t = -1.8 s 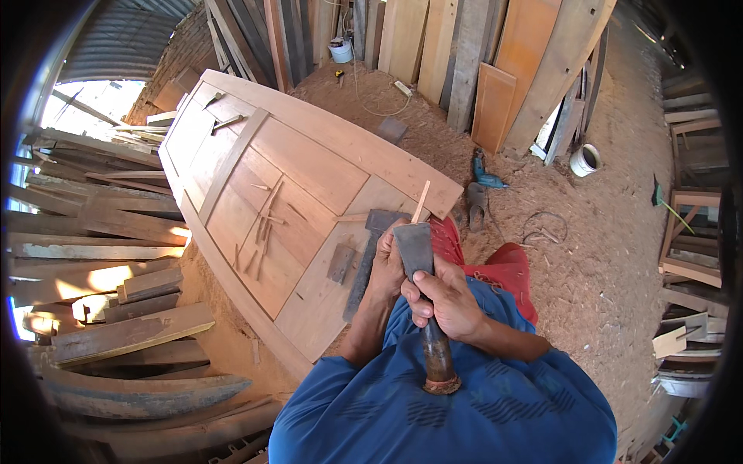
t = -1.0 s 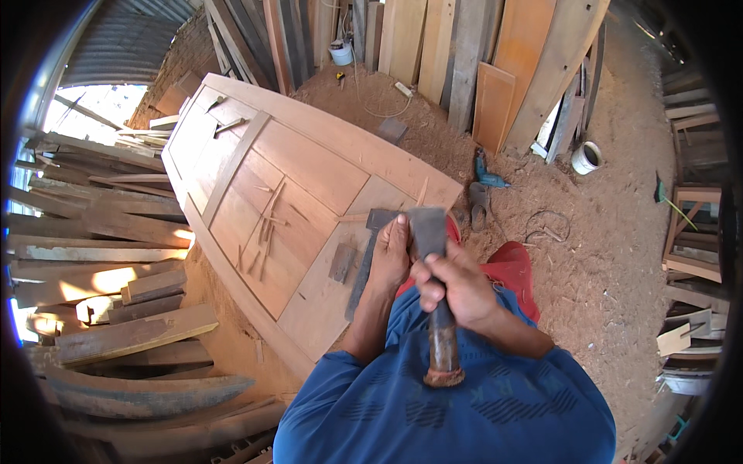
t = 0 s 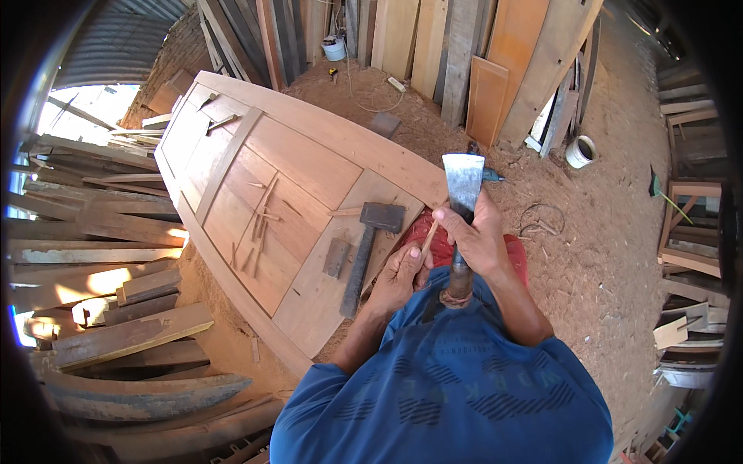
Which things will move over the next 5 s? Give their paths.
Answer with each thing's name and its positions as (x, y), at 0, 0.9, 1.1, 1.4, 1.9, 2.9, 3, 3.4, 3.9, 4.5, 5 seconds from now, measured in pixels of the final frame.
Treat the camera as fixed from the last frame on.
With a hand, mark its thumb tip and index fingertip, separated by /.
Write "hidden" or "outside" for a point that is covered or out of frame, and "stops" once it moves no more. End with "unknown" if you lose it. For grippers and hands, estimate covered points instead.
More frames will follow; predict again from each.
wide chisel with wooden handle: (461, 232) (438, 291) (463, 270) (460, 232) (462, 229) (458, 236) (458, 237) (448, 255) (426, 298) (457, 237) (422, 288)
thin wooden peg: (430, 238) (414, 241) (412, 242) (427, 245) (431, 241) (422, 248) (423, 248) (412, 209) (411, 205) (422, 253) (403, 199)
left hand: (414, 248)/(428, 266) (397, 239)/(423, 250) (396, 252)/(414, 274) (407, 241)/(424, 270) (411, 247)/(428, 270) (402, 248)/(419, 274) (405, 247)/(424, 271) (399, 221)/(415, 234) (395, 233)/(412, 228) (404, 254)/(421, 273) (387, 207)/(405, 219)
right hand: (443, 206)/(451, 194) (434, 257)/(426, 253) (466, 233)/(460, 226) (442, 209)/(450, 190) (444, 201)/(450, 189) (433, 218)/(440, 198) (433, 217)/(440, 198) (450, 216)/(443, 210) (414, 265)/(404, 260) (438, 215)/(443, 200) (413, 250)/(406, 245)

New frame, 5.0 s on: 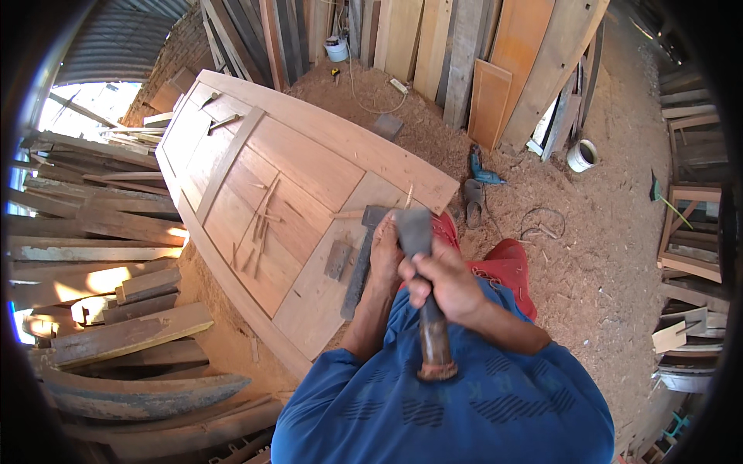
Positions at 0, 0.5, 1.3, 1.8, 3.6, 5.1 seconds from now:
wide chisel with wooden handle: (426, 292) (430, 302) (469, 233) (420, 302) (423, 306) (465, 273)
thin wooden peg: (407, 203) (417, 209) (437, 247) (410, 199) (395, 196) (407, 232)
left hand: (391, 211)/(409, 223) (401, 234)/(413, 248) (418, 258)/(434, 277) (392, 221)/(411, 226) (380, 221)/(404, 228) (393, 251)/(404, 272)
right hand: (418, 254)/(411, 249) (426, 265)/(417, 261) (452, 209)/(460, 197) (407, 264)/(399, 262) (410, 278)/(397, 273) (467, 238)/(460, 235)

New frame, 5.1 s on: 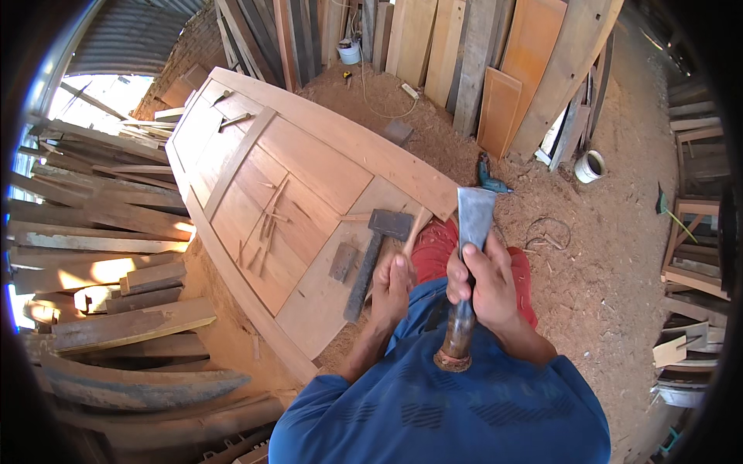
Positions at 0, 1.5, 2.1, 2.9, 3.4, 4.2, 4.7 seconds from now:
wide chisel with wooden handle: (467, 278) (446, 302) (472, 247) (469, 246) (430, 302) (465, 250) (459, 246)
thin wooden peg: (412, 237) (445, 211) (437, 265) (437, 247) (427, 216) (427, 261) (426, 247)
left hand: (397, 255)/(407, 276) (402, 242)/(417, 272) (424, 264)/(438, 287) (425, 250)/(434, 265) (405, 239)/(424, 237) (413, 267)/(428, 280) (415, 263)/(425, 276)
right hand: (470, 244)/(463, 241) (443, 276)/(437, 268) (452, 230)/(464, 207) (456, 221)/(464, 212) (424, 269)/(414, 260) (445, 234)/(453, 218) (448, 223)/(450, 214)

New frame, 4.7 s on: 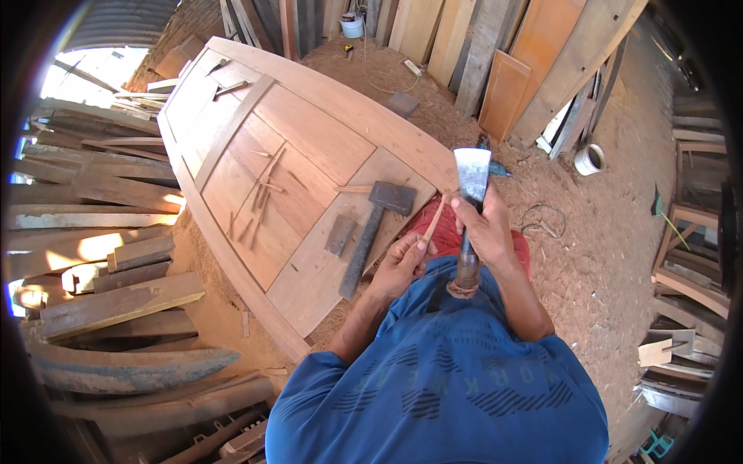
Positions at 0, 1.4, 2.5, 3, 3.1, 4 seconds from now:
wide chisel with wooden handle: (469, 224) (450, 270) (468, 220) (463, 234) (452, 254) (467, 258)
thin wooden peg: (433, 223) (406, 200) (430, 228) (421, 200) (418, 191) (409, 218)
left hand: (421, 239)/(431, 254) (393, 216)/(412, 234) (416, 215)/(423, 252) (407, 212)/(425, 232) (409, 207)/(423, 223) (394, 233)/(413, 249)
right hand: (459, 198)/(461, 190) (450, 230)/(441, 225) (450, 198)/(460, 179) (470, 194)/(464, 190) (451, 214)/(444, 209) (470, 220)/(466, 216)

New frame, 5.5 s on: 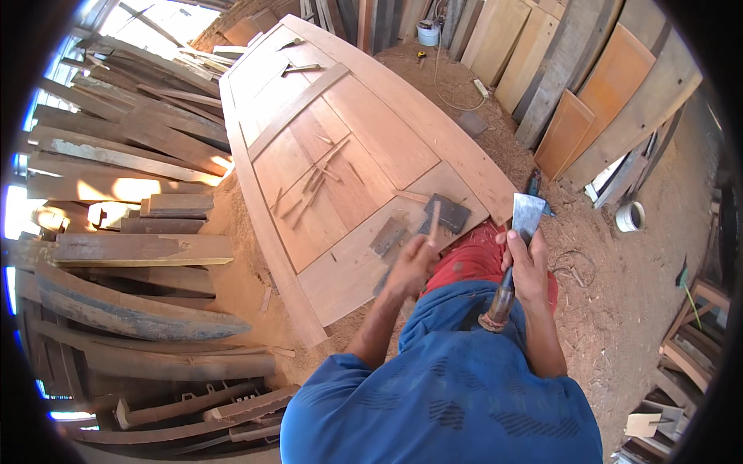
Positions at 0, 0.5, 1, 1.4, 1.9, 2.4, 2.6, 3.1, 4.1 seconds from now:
wide chisel with wooden handle: (512, 262) (504, 268) (506, 270) (508, 270) (507, 272) (508, 268) (511, 257) (466, 306) (473, 299)
thin wooden peg: (434, 224) (377, 173) (330, 135) stops
thicker wooden peg: (412, 196) (412, 196) (387, 194) (472, 229) (473, 236) (487, 249) (472, 222) (466, 205) (497, 192)
left hand: (431, 240)/(436, 249) (397, 198)/(393, 181) (391, 198)/(389, 194) (466, 228)/(461, 211) (455, 233)/(457, 198) (474, 263)/(468, 268) (457, 224)/(474, 244) (444, 215)/(463, 227) (479, 206)/(491, 217)
right hand: (514, 231)/(513, 225) (504, 239)/(502, 236) (505, 239)/(504, 237) (503, 240)/(498, 237) (497, 244)/(497, 243) (509, 236)/(501, 236) (523, 223)/(515, 219) (464, 271)/(453, 265) (475, 263)/(468, 241)

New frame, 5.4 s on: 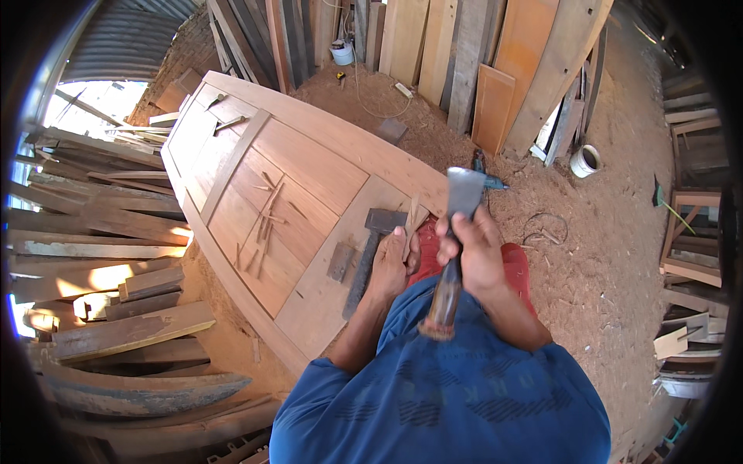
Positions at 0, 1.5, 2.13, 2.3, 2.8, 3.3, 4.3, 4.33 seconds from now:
wide chisel with wooden handle: (453, 253) (419, 301) (465, 243) (473, 241) (416, 294) (477, 273) (465, 253) (466, 252)
thicker wooden peg: (410, 225) (406, 196) (435, 245) (438, 242) (406, 200) (398, 262) (428, 249) (429, 249)
left hand: (395, 227)/(416, 248) (381, 214)/(400, 230) (420, 257)/(431, 268) (424, 254)/(440, 270) (391, 218)/(409, 220) (389, 269)/(403, 289) (429, 257)/(430, 247) (429, 256)/(430, 248)
right hand: (456, 215)/(448, 210) (407, 263)/(397, 261) (447, 223)/(454, 207) (453, 221)/(459, 204) (407, 255)/(399, 253) (482, 232)/(478, 230) (449, 233)/(452, 220) (451, 232)/(455, 218)

